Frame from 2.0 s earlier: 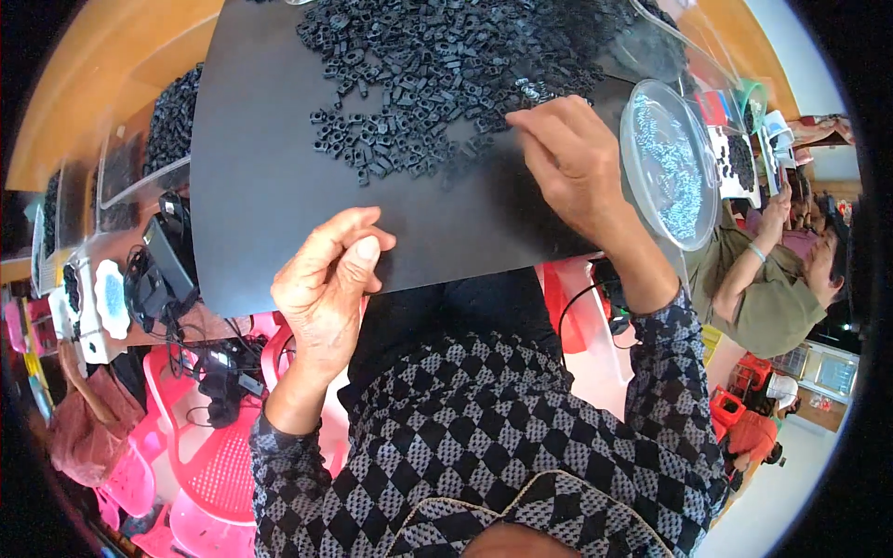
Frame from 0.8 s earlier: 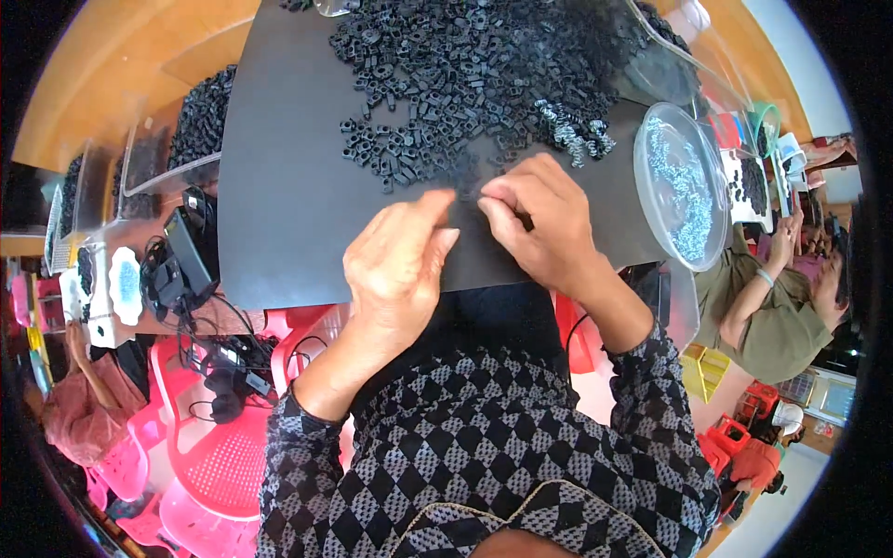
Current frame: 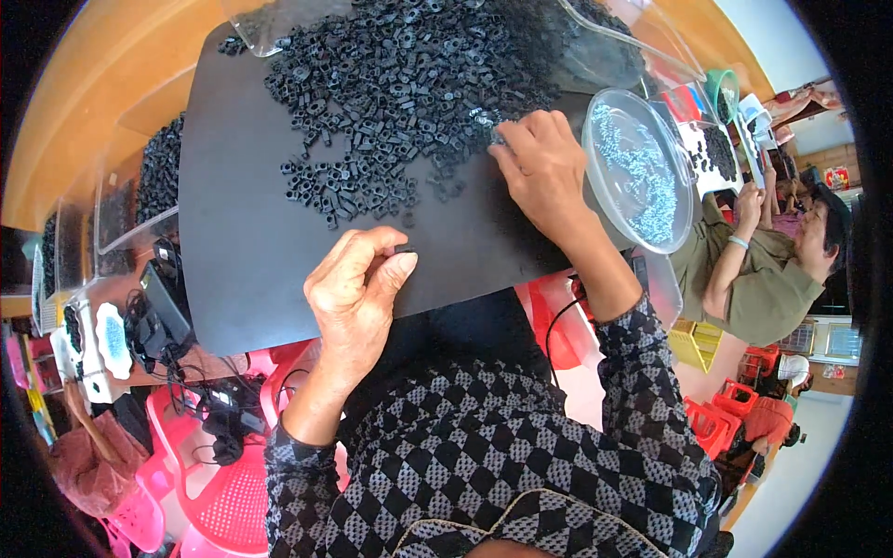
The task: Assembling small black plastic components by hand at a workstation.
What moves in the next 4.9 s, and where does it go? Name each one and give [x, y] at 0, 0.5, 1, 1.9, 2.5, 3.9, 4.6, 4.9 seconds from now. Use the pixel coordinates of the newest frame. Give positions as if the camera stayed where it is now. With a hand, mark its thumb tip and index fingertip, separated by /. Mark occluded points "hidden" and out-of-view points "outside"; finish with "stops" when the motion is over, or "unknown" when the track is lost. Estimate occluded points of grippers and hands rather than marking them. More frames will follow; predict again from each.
small black plastic piece: [403, 248] [417, 233] [404, 217] stops
small metal coil spring: hidden hidden hidden [500, 172] [480, 181] [475, 212] [461, 200] [443, 224]
black plastic housing: hidden hidden hidden hidden hidden hidden [351, 165] [403, 222]
left hand: [410, 257]/[398, 241] [414, 243]/[414, 226] [404, 241]/[405, 206] [408, 248]/[401, 229] [438, 220]/[445, 182] [292, 85]/[307, 59] [346, 160]/[357, 137] [392, 219]/[397, 198]
right hand: [502, 149]/[507, 138] [500, 149]/[497, 134] [507, 162]/[505, 142] [510, 176]/[509, 160] [494, 189]/[495, 165] [493, 210]/[491, 197] [480, 203]/[480, 182] [459, 226]/[460, 199]

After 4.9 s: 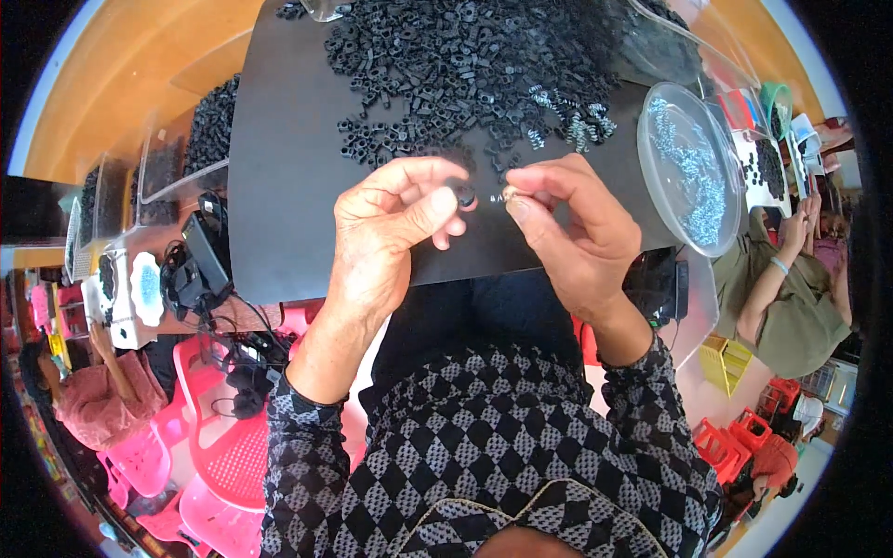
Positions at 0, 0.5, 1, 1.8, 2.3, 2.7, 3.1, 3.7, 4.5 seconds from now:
black plastic housing: [460, 193] [475, 213] [488, 218] [471, 228] [469, 229] [469, 230] [467, 225] [466, 223] [469, 233]
black plastic plunger insert: hidden hidden hidden hidden hidden [510, 183] [508, 207] [486, 215] [479, 229]
left hand: [451, 188]/[457, 168] [473, 219]/[473, 193] [487, 228]/[483, 202] [469, 234]/[464, 214] unknown
right hand: [515, 202]/[519, 176] [517, 214]/[518, 190] [512, 226]/[507, 199] [530, 193]/[536, 183] [527, 182]/[527, 169] [525, 187]/[522, 175] [519, 217]/[524, 205] [507, 225]/[499, 201] [503, 222]/[488, 217]

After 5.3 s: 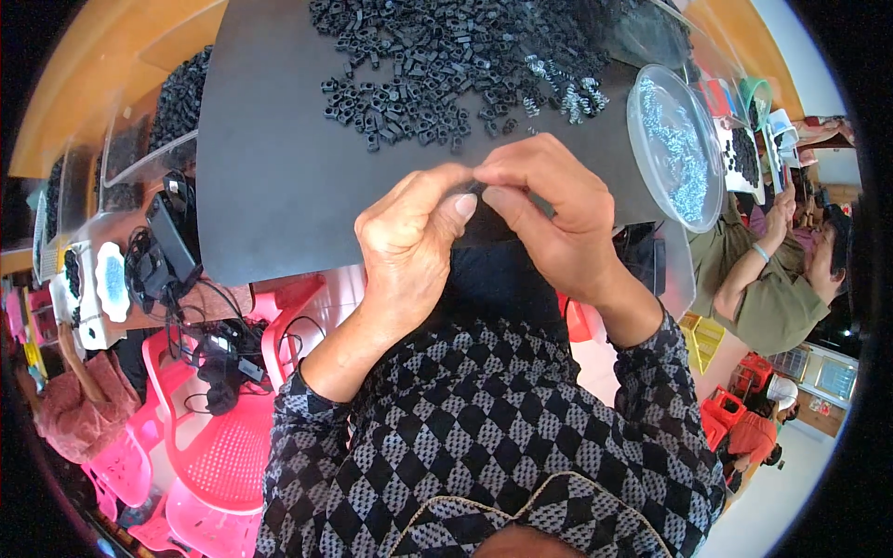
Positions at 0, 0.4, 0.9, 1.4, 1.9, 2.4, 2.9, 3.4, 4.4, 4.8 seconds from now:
black plastic housing: [462, 190] [472, 188] [490, 192] [485, 182] [492, 206] hidden hidden hidden hidden hidden
small metal coil spring: [537, 135] [537, 135] [537, 135] [537, 135] [537, 135] [537, 135] [536, 137] [542, 136] [528, 142] [486, 168]
black plastic housing: hidden hidden hidden hidden hidden hidden hidden hidden [418, 58] [460, 177]
left hand: [472, 201]/[467, 171] [470, 194]/[465, 171] [482, 193]/[482, 175] [464, 171]/[482, 177] [481, 196]/[491, 211] [460, 179]/[455, 152] [426, 162]/[426, 139] [292, 17]/[298, 2] [419, 67]/[421, 47] [471, 197]/[462, 150]
right hand: [497, 192]/[493, 174] [492, 206]/[491, 151] [496, 202]/[491, 154] [488, 195]/[490, 148] [490, 213]/[499, 179] [726, 25]/[731, 12] [542, 154]/[551, 139] [554, 148]/[562, 142] [539, 150]/[548, 141] [509, 167]/[509, 154]

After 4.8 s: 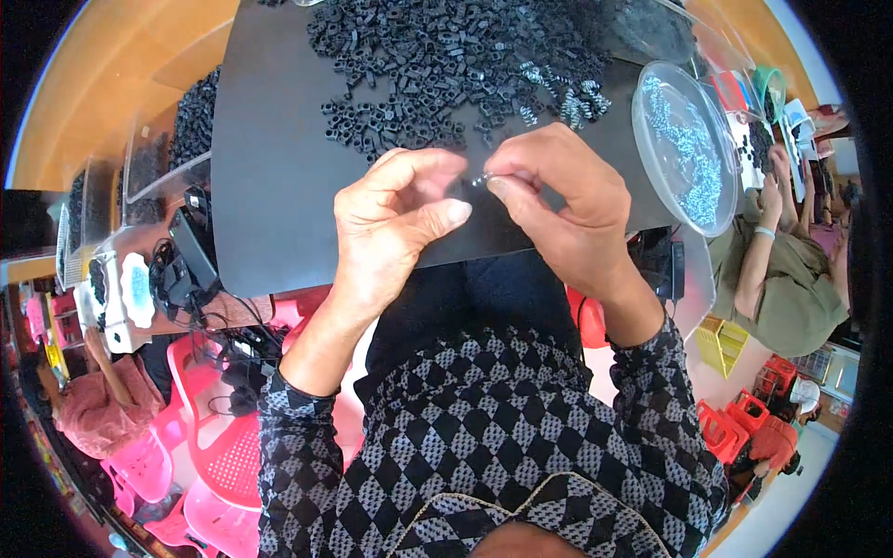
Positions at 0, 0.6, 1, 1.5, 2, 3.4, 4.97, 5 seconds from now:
black plastic housing: [456, 190] [459, 198] [450, 211] [452, 209] [448, 190] [467, 194] [466, 218] [465, 217]
black plastic plunger insert: hidden hidden hidden [510, 138] [488, 193] [483, 184] [481, 210] [480, 209]
left hand: [468, 209]/[457, 163] [470, 217]/[461, 180] [462, 223]/[458, 196] [458, 221]/[450, 202] [453, 199]/[447, 179] [471, 205]/[464, 177] [473, 231]/[473, 214] [472, 230]/[470, 213]
right hand: [503, 177]/[500, 165] [492, 192]/[483, 185] [488, 224]/[467, 202] [530, 144]/[522, 128] [504, 197]/[502, 186] [495, 187]/[495, 166] [502, 210]/[490, 199] [500, 209]/[490, 198]

